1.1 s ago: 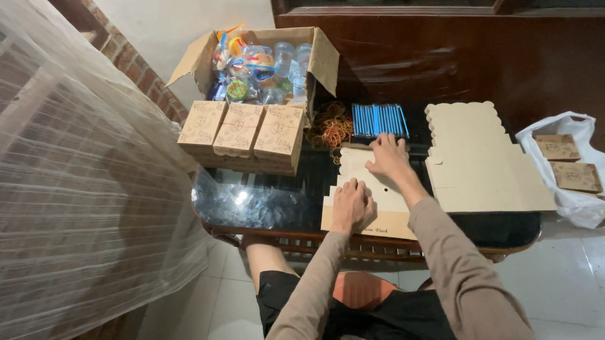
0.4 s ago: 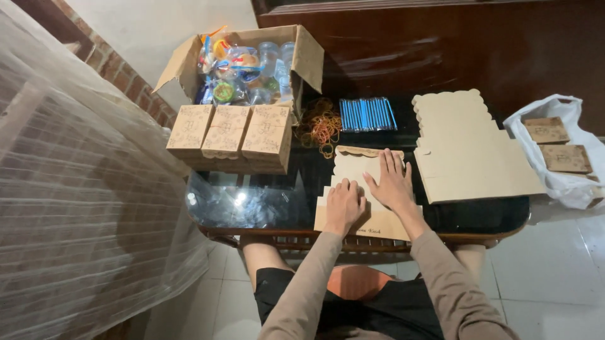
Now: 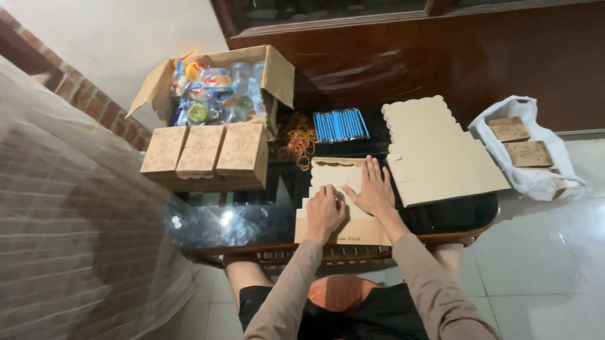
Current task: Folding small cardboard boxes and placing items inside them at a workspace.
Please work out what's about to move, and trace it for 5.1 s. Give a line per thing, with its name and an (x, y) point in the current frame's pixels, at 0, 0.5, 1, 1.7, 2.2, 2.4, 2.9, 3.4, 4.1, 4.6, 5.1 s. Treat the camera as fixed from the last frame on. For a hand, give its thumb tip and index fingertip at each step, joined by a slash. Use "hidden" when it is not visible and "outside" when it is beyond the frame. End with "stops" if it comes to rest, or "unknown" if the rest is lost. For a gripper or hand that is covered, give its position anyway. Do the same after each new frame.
flat brown cardboard box blank: (347, 202) (349, 203) (344, 203) (347, 202) (348, 204) (346, 203) (350, 202) (350, 205) (348, 215) stops
left hand: (341, 203)/(334, 196) (348, 183)/(349, 166) (330, 182)/(321, 161) (331, 181)/(318, 160) (343, 199)/(338, 188) (344, 215)/(337, 202) (348, 226)/(339, 206) (351, 225)/(338, 202) (336, 213)/(334, 198) (336, 211)/(333, 192) (352, 213)/(339, 189)
right hand: (340, 187)/(364, 162) (350, 187)/(363, 162) (349, 184)/(363, 163) (357, 178)/(366, 161) (356, 177)/(358, 164) (354, 174)/(358, 164) (352, 166)/(355, 153) (359, 168)/(360, 165) (348, 222)/(344, 207) (337, 209)/(339, 193) (370, 205)/(374, 186)

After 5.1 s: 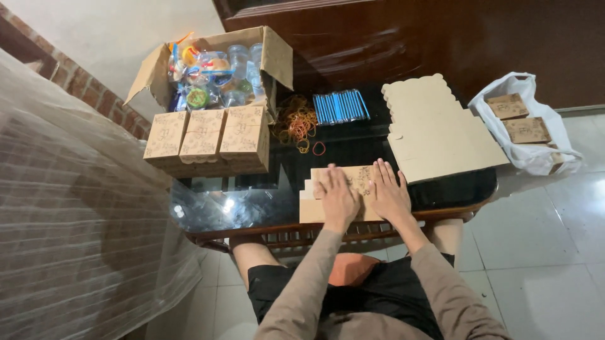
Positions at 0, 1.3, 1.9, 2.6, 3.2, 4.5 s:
flat brown cardboard box blank: (354, 195) (349, 182) (346, 183) (346, 186) (344, 193) (341, 171)
left hand: (353, 192)/(340, 169) (334, 180)/(315, 162) (344, 193)/(347, 185) (340, 197)/(344, 165) (339, 204)/(336, 166) (328, 161)/(336, 143)
right hand: (371, 183)/(374, 165) (367, 195)/(375, 176) (368, 197)/(381, 167) (366, 201)/(377, 173) (363, 201)/(377, 181) (359, 207)/(375, 183)

